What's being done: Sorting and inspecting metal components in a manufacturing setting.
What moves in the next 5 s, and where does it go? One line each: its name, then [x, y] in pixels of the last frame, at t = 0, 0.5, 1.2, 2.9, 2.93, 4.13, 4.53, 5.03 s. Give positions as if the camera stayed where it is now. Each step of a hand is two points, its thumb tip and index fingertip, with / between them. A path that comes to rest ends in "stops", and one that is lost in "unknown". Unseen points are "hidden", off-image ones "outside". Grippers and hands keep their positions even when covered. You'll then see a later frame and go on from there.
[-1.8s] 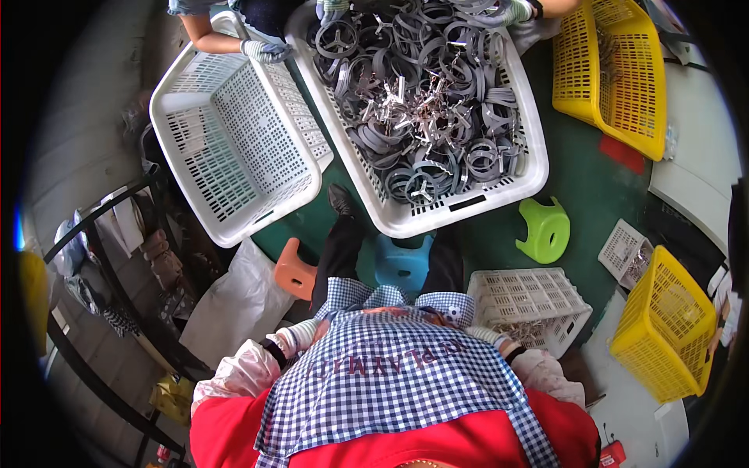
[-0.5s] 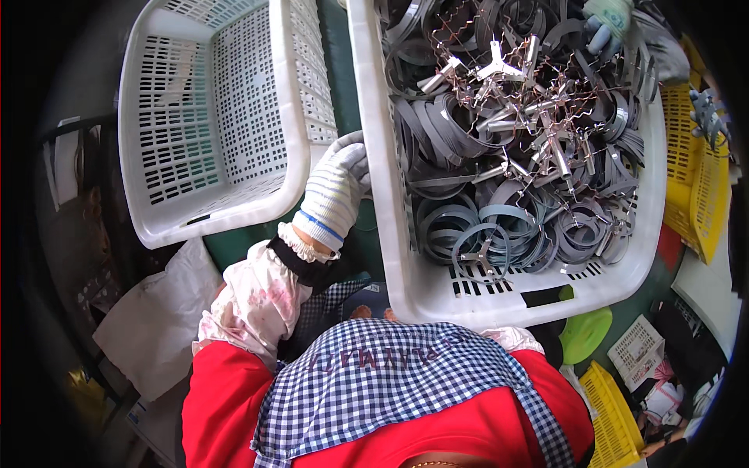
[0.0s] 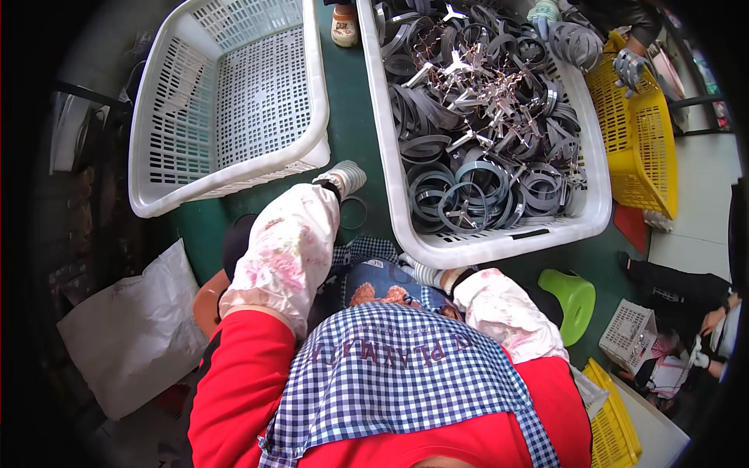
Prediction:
single grey metal ring: [351, 213] [351, 213] [351, 213] [233, 125] [233, 115] hidden hidden hidden
left hand: [360, 177]/[360, 173] [385, 213]/[380, 209] [382, 225]/[368, 211] [278, 158]/[271, 135] [279, 152]/[273, 127] [291, 134]/[303, 115] [293, 213]/[290, 201] [320, 254]/[316, 242]
right hand: [408, 265]/[405, 255] [574, 234]/[568, 230] [533, 231]/[536, 216] [571, 258]/[568, 217] [583, 252]/[581, 212] [479, 163]/[474, 154] [474, 159]/[467, 149] [470, 163]/[463, 153]

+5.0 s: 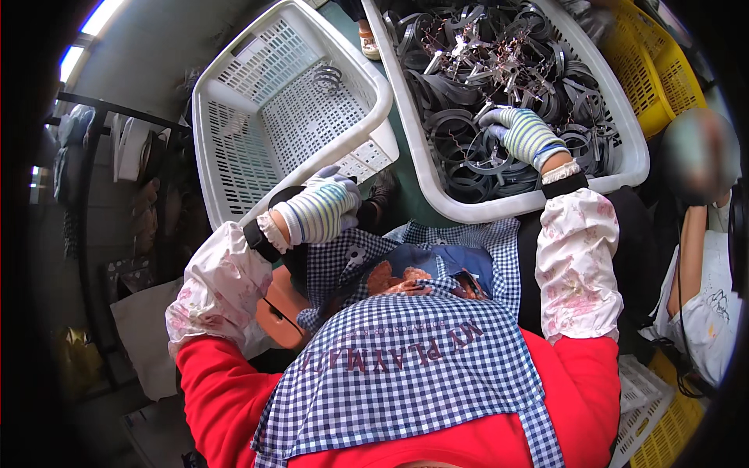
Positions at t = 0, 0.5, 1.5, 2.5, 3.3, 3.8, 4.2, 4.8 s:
three-pronged metal rack with grey ring: hidden hidden hidden hidden hidden [505, 106] [476, 73] [460, 67]
left hand: [352, 213]/[348, 202] [345, 155]/[356, 137] [510, 195]/[518, 190] [446, 151]/[452, 145] [473, 70]/[475, 47] [462, 101]/[452, 60] [468, 87]/[464, 57] [437, 67]/[477, 72]
right hand: [492, 128]/[485, 121] [597, 121]/[589, 97] [600, 262]/[599, 254] [584, 276]/[586, 274] [521, 152]/[527, 121] [527, 106]/[523, 115] [501, 80]/[493, 74] [498, 86]/[489, 63]

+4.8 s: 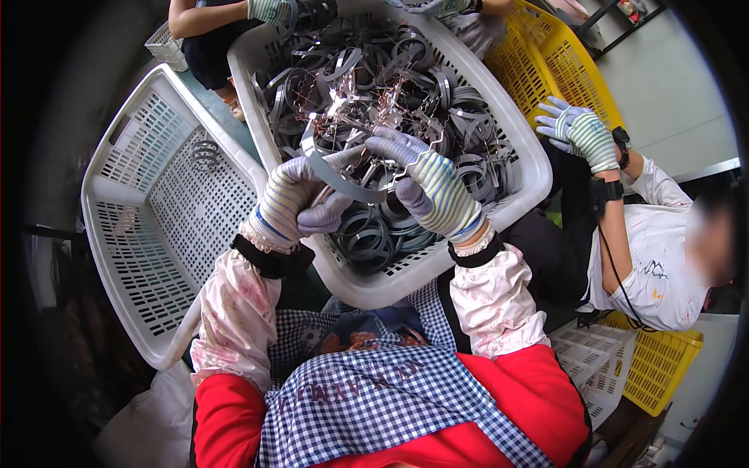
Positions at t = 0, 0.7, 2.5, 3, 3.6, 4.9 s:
three-pronged metal rack with grey ring: [349, 158] [341, 152] [317, 147] [332, 238] [370, 219] [422, 202]
left hand: [323, 165]/[366, 151] [305, 156]/[340, 158] [301, 159]/[310, 131] [323, 274]/[301, 179] [223, 270]/[205, 272] [258, 340]/[261, 335]
right hand: [398, 186]/[378, 141] [400, 189]/[391, 157] [323, 326]/[323, 321] [352, 272]/[358, 193] [399, 211]/[378, 192] [438, 188]/[428, 184]

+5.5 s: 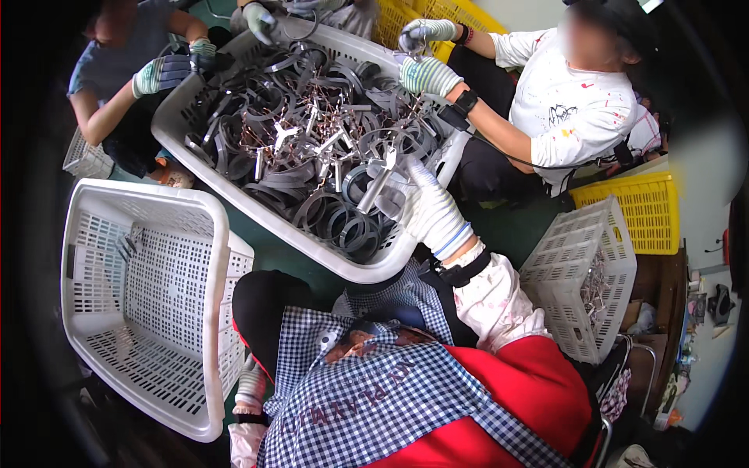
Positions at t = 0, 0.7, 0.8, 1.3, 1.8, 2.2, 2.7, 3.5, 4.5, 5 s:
three-pronged metal rack with grey ring: [389, 178] [299, 270] [281, 287] [297, 296] [301, 301] [306, 308] [325, 302] [370, 328] [439, 261] [442, 228]
left hand: [258, 357]/[259, 347] [311, 297]/[303, 261] [295, 305]/[284, 270] [316, 315]/[300, 277] [322, 321]/[303, 279] [327, 327]/[308, 283] [344, 319]/[325, 278] [368, 354]/[374, 333] [287, 319]/[271, 284] [281, 314]/[277, 308]
right hand: [421, 159]/[396, 159] [387, 330]/[388, 297] [414, 331]/[415, 314] [407, 338]/[411, 316] [409, 343]/[416, 328] [401, 349]/[405, 341] [462, 368]/[473, 364] [501, 351]/[508, 342] [447, 250]/[415, 255] [453, 222]/[427, 215]

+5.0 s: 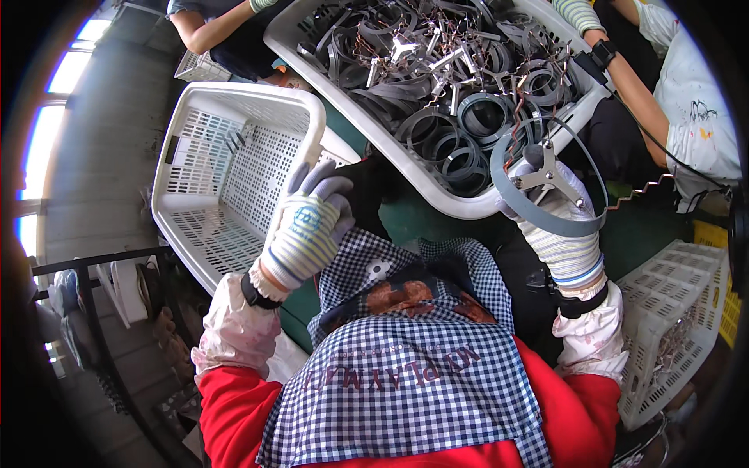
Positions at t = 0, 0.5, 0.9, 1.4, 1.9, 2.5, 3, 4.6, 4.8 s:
three-pronged metal rack with grey ring: [548, 178] [562, 171] [560, 184] [560, 191] [560, 193] [565, 213] [553, 225] [538, 251] [538, 256]
left hand: [347, 222]/[342, 215] [318, 222]/[315, 217] [333, 228]/[326, 219] [338, 226]/[333, 219] [330, 249]/[321, 235] [335, 275]/[326, 258] [361, 272]/[361, 273] [388, 293]/[390, 296] [390, 292]/[399, 294]
right hand: [562, 175]/[534, 157] [573, 178]/[549, 162] [576, 181]/[543, 158] [579, 184]/[541, 166] [579, 187]/[541, 171] [581, 211]/[552, 194] [571, 228]/[538, 204] [559, 253]/[521, 231] [560, 258]/[522, 241]

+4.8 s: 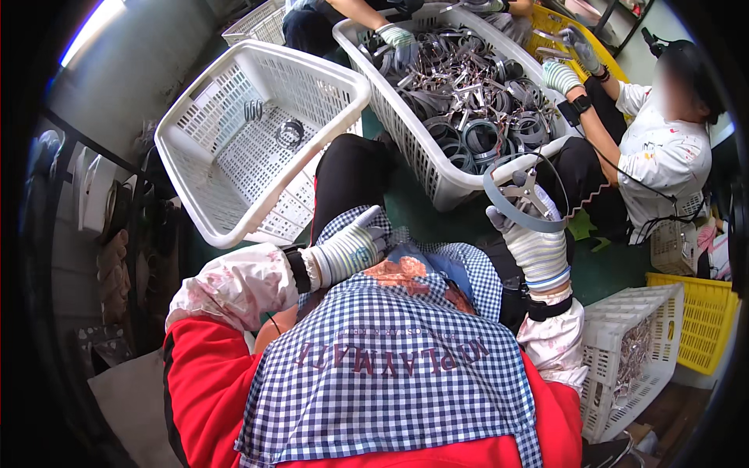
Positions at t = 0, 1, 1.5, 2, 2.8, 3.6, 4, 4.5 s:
three-pronged metal rack with grey ring: [525, 192] [519, 161] [509, 92] [456, 74] [430, 56] [477, 95] [479, 98] [470, 90]
bunch of blue-grey metal rings: hidden hidden hidden [477, 110] [491, 131] [528, 103] [515, 101] [503, 107]
left hand: [380, 251]/[389, 253] [338, 165]/[363, 138] [487, 119]/[471, 63] [462, 73]/[461, 67] [438, 62]/[441, 56] [461, 100]/[469, 79] [459, 103]/[467, 72] [451, 102]/[457, 64]
right hand: [541, 194]/[515, 179] [540, 179]/[523, 161] [520, 116]/[512, 103] [497, 100]/[493, 92] [494, 115]/[487, 109] [515, 79]/[511, 84] [502, 79]/[505, 79] [515, 72]/[509, 71]

